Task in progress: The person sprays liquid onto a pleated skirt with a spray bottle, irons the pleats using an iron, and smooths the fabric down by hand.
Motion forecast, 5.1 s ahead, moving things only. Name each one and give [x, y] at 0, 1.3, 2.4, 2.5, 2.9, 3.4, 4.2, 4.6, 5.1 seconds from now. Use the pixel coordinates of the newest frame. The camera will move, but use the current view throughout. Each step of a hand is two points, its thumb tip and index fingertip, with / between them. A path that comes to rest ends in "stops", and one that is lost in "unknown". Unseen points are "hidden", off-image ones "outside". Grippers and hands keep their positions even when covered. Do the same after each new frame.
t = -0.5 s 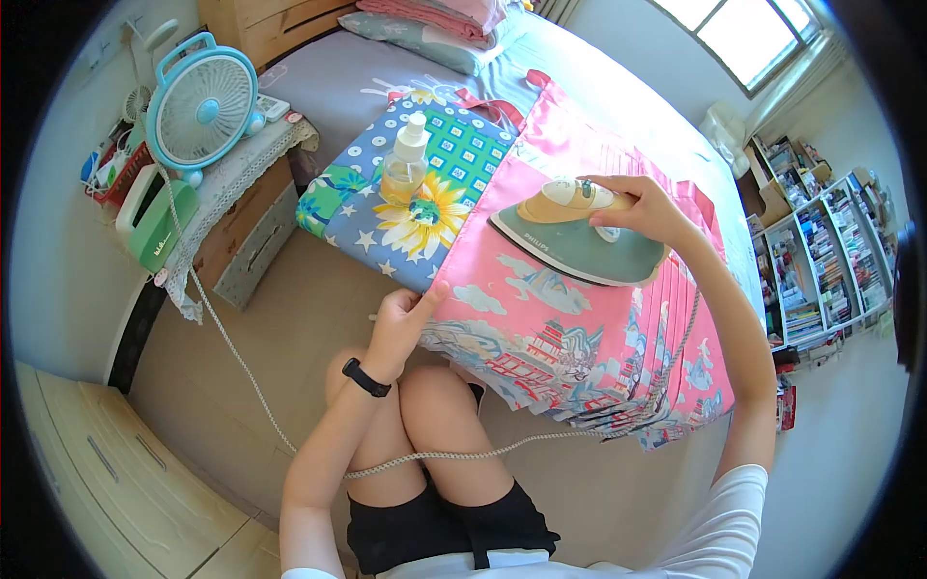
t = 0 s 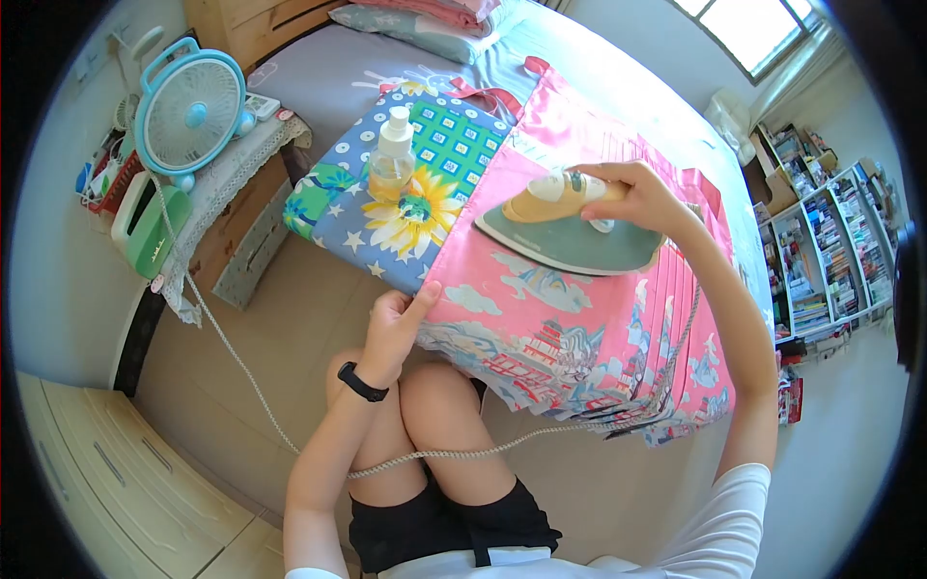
cream and teal steam iron: [572, 227] [587, 195] [568, 196] [565, 203] [552, 204] [543, 198] [552, 202] stops
left hand: [435, 285]/[439, 303] [435, 286]/[433, 308] [419, 300]/[427, 307] [423, 304]/[427, 307] [429, 308]/[428, 307] [428, 309]/[426, 308] [375, 292]/[377, 289] [535, 375]/[552, 360] [599, 385]/[616, 341]
right hand: [583, 215]/[572, 173] [585, 163]/[588, 139] [562, 128]/[580, 128] [559, 134]/[580, 135] [548, 123]/[566, 132] [542, 115]/[551, 125] [725, 293]/[729, 279] [678, 334]/[695, 309] [671, 364]/[693, 330]

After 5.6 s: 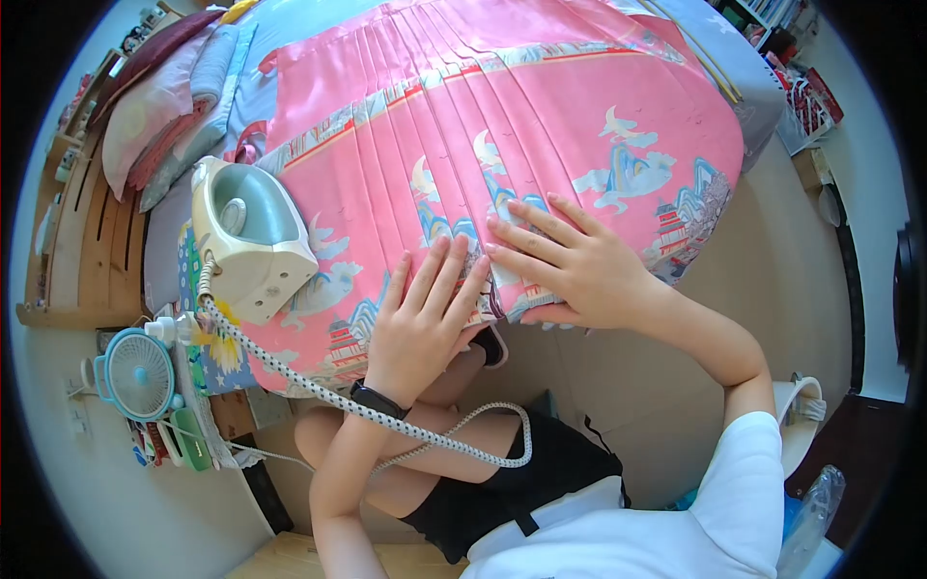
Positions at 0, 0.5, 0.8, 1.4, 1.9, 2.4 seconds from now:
left hand: [486, 323]/[481, 259] [505, 313]/[501, 236] [540, 307]/[542, 226] [560, 286]/[560, 206] [563, 283]/[568, 206] [594, 286]/[609, 217]
right hand: [529, 321]/[493, 249] [546, 266]/[529, 178] [561, 185]/[552, 123] [549, 189]/[542, 131] [579, 193]/[579, 139] [657, 133]/[653, 100]

